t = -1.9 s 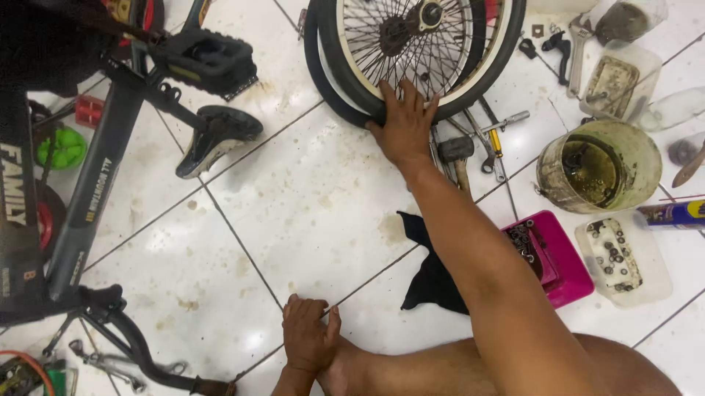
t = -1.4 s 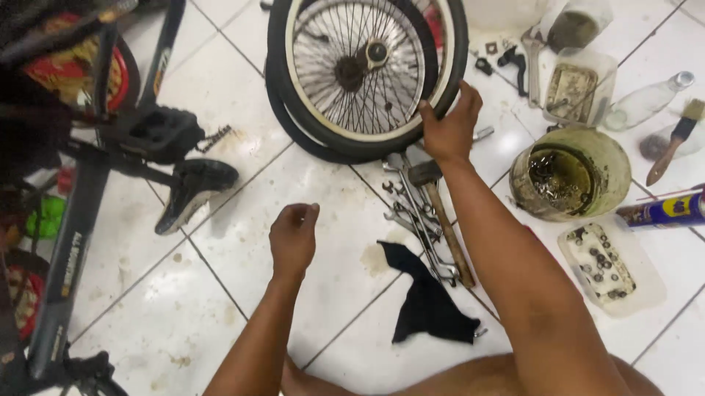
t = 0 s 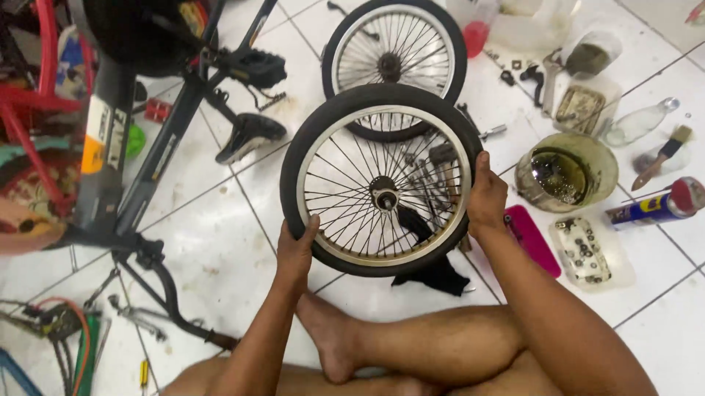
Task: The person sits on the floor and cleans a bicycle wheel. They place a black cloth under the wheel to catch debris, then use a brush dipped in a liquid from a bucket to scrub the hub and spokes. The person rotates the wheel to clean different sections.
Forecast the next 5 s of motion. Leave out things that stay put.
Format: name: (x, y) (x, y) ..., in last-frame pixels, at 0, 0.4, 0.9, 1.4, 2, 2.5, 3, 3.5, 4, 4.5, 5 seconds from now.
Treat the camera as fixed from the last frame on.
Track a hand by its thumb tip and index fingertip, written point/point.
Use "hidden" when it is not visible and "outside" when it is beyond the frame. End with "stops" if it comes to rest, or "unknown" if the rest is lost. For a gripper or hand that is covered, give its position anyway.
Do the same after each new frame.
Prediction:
small bicycle wheel with white hub: (381, 184) (312, 256) (317, 255) (327, 246) (330, 249) (329, 249) (327, 250) (325, 250) (322, 245) (296, 234) (278, 225)
left hand: (319, 213)/(311, 217) (252, 287)/(244, 298) (261, 281)/(255, 291) (258, 268)/(259, 274) (266, 269)/(259, 272) (265, 271)/(258, 272) (265, 273)/(260, 267) (262, 270)/(260, 270) (253, 267)/(258, 271) (200, 263)/(230, 268) (230, 268)/(230, 282)
right hand: (487, 158)/(472, 185) (381, 224)/(387, 235) (384, 229)/(395, 242) (378, 232)/(392, 208) (366, 253)/(363, 243) (366, 252)/(365, 243) (358, 251)/(361, 239) (357, 250)/(360, 241) (389, 212)/(396, 210) (356, 232)/(366, 231) (381, 237)/(382, 220)

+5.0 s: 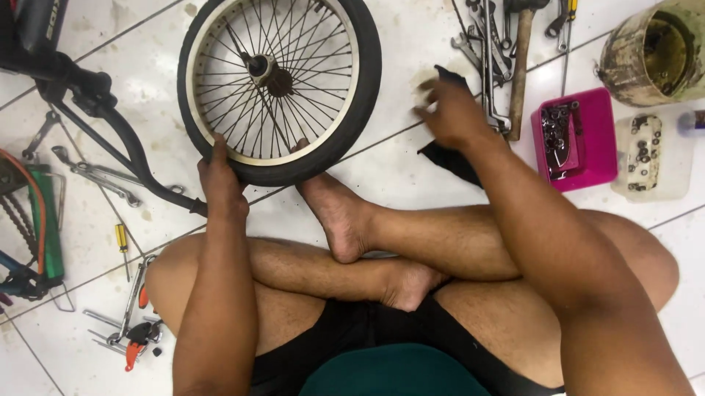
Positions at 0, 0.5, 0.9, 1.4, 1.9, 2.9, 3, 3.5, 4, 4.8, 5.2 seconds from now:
black cloth: (449, 148) (461, 157) (466, 154) (490, 151) (509, 146) (426, 112) (419, 112) (431, 119) (413, 129) (413, 122) (403, 113)
left hand: (218, 129)/(217, 148) (325, 162)/(311, 152) (429, 158)/(424, 151) (385, 182)/(357, 182) (399, 176)/(395, 177) (398, 161)/(391, 134) (399, 147)/(382, 109) (422, 196)/(425, 141) (377, 115)/(334, 93) (404, 114)/(351, 78) (399, 156)/(356, 105)
right hand: (417, 113)/(422, 89) (423, 119)/(443, 119) (508, 138)/(526, 131) (595, 93)/(620, 38) (614, 93)/(624, 85) (462, 122)/(466, 119) (443, 122)/(442, 94) (433, 138)/(441, 130) (432, 112)/(437, 77) (394, 68)/(415, 29) (392, 104)/(401, 67)

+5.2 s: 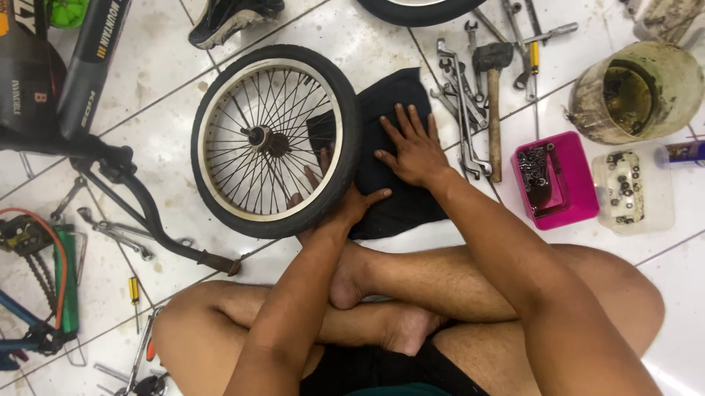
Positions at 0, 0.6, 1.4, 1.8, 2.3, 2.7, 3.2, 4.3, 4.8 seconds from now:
small bicycle wheel with white hub: (274, 141) (270, 140) (397, 143) (394, 147) (403, 146) stops
small clear plastic cup: hidden hidden outside outside outside outside outside outside (700, 208)
left hand: (383, 199)/(342, 156) (255, 199)/(201, 199) (367, 208)/(332, 206) (349, 211)/(308, 198) (488, 266)/(484, 250) (493, 250)/(491, 242) (475, 244)/(474, 236) (497, 254)/(489, 248) (476, 259)/(470, 254)
right hand: (375, 152)/(382, 120) (320, 161)/(318, 142) (476, 158)/(453, 136) (467, 160)/(479, 148) outside outside outside outside (691, 236)/(690, 230)

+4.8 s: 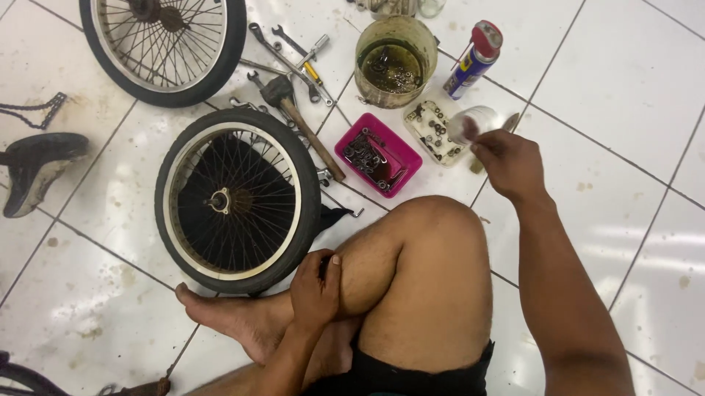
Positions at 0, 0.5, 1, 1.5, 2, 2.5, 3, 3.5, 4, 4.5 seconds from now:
small bicycle wheel with white hub: (236, 200) (236, 200) (236, 200) (236, 200) (236, 200) (236, 200) (235, 199) (234, 194) (235, 196) (217, 206)
wooden-handled paintbrush: (498, 137) (498, 137) (498, 137) (492, 144) (421, 114) (325, 95) (325, 110) (351, 92) stops
small clear plastic cup: (471, 124) (328, 108) (325, 122) stops
left hand: (334, 259)/(334, 256) (331, 257)/(333, 253) (330, 253)/(332, 251) (332, 254)/(334, 253) (335, 255)/(335, 254) (236, 299)/(239, 295) (205, 275)/(185, 284) (194, 270)/(173, 281) (186, 257)/(195, 244) (192, 274)/(190, 276)
right hand: (476, 148)/(475, 143) (342, 118)/(336, 116) (378, 127)/(376, 122) (492, 142)/(494, 153) (417, 127)/(430, 126) (323, 95)/(326, 99) (325, 114)/(328, 115) (359, 81)/(358, 83) (358, 81)/(358, 85) (351, 79)/(353, 93)

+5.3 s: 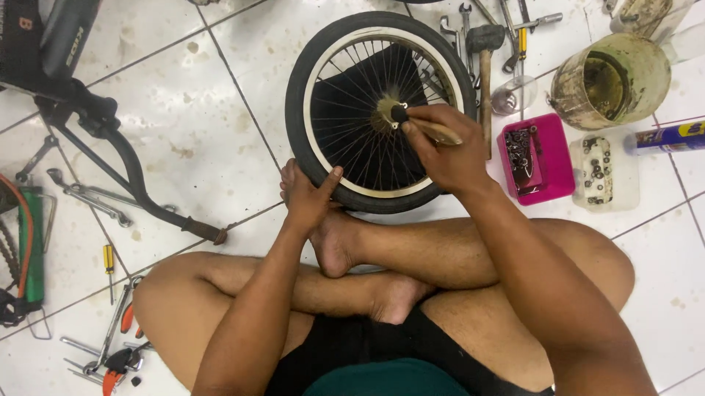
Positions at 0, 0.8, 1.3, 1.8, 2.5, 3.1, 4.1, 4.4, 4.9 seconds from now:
wooden-handled paintbrush: (419, 123) (412, 127) (400, 133) (449, 104) (411, 138) (459, 110) (459, 96) (457, 95) (457, 101)
left hand: (343, 160)/(313, 164) (342, 161)/(315, 165) (341, 158)/(316, 164) (339, 163)/(318, 148) (341, 158)/(315, 159) stops
right hand: (405, 122)/(405, 111) (401, 128)/(400, 126) (390, 134)/(390, 132) (438, 105)/(441, 100) (400, 134)/(405, 139) (450, 108)/(452, 111) (448, 91)/(452, 94) (448, 92)/(450, 95) (447, 99)/(450, 99)

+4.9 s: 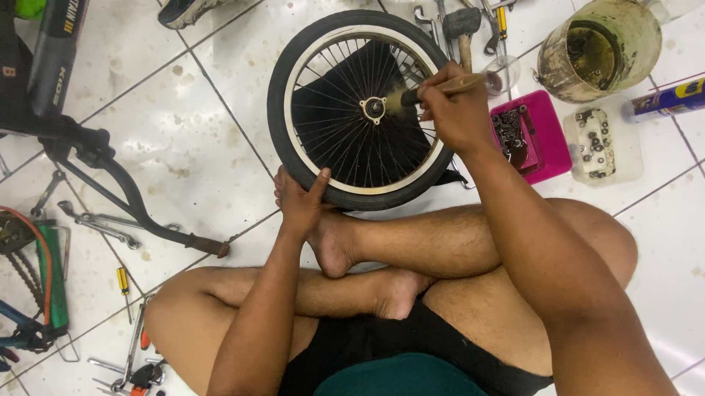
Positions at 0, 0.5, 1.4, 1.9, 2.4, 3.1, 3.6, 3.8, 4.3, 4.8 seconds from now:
wooden-handled paintbrush: (433, 92) (418, 106) (392, 122) (391, 121) (408, 116) (429, 95) (416, 111) (429, 86) (429, 91) (430, 95)
right hand: (424, 92)/(426, 92) (407, 107)/(407, 109) (389, 129)/(393, 126) (381, 126)/(381, 122) (398, 118)/(404, 116) (419, 92)/(421, 96) (403, 110)/(407, 110) (415, 87)/(422, 87) (417, 90)/(422, 93) (425, 97)/(423, 97)

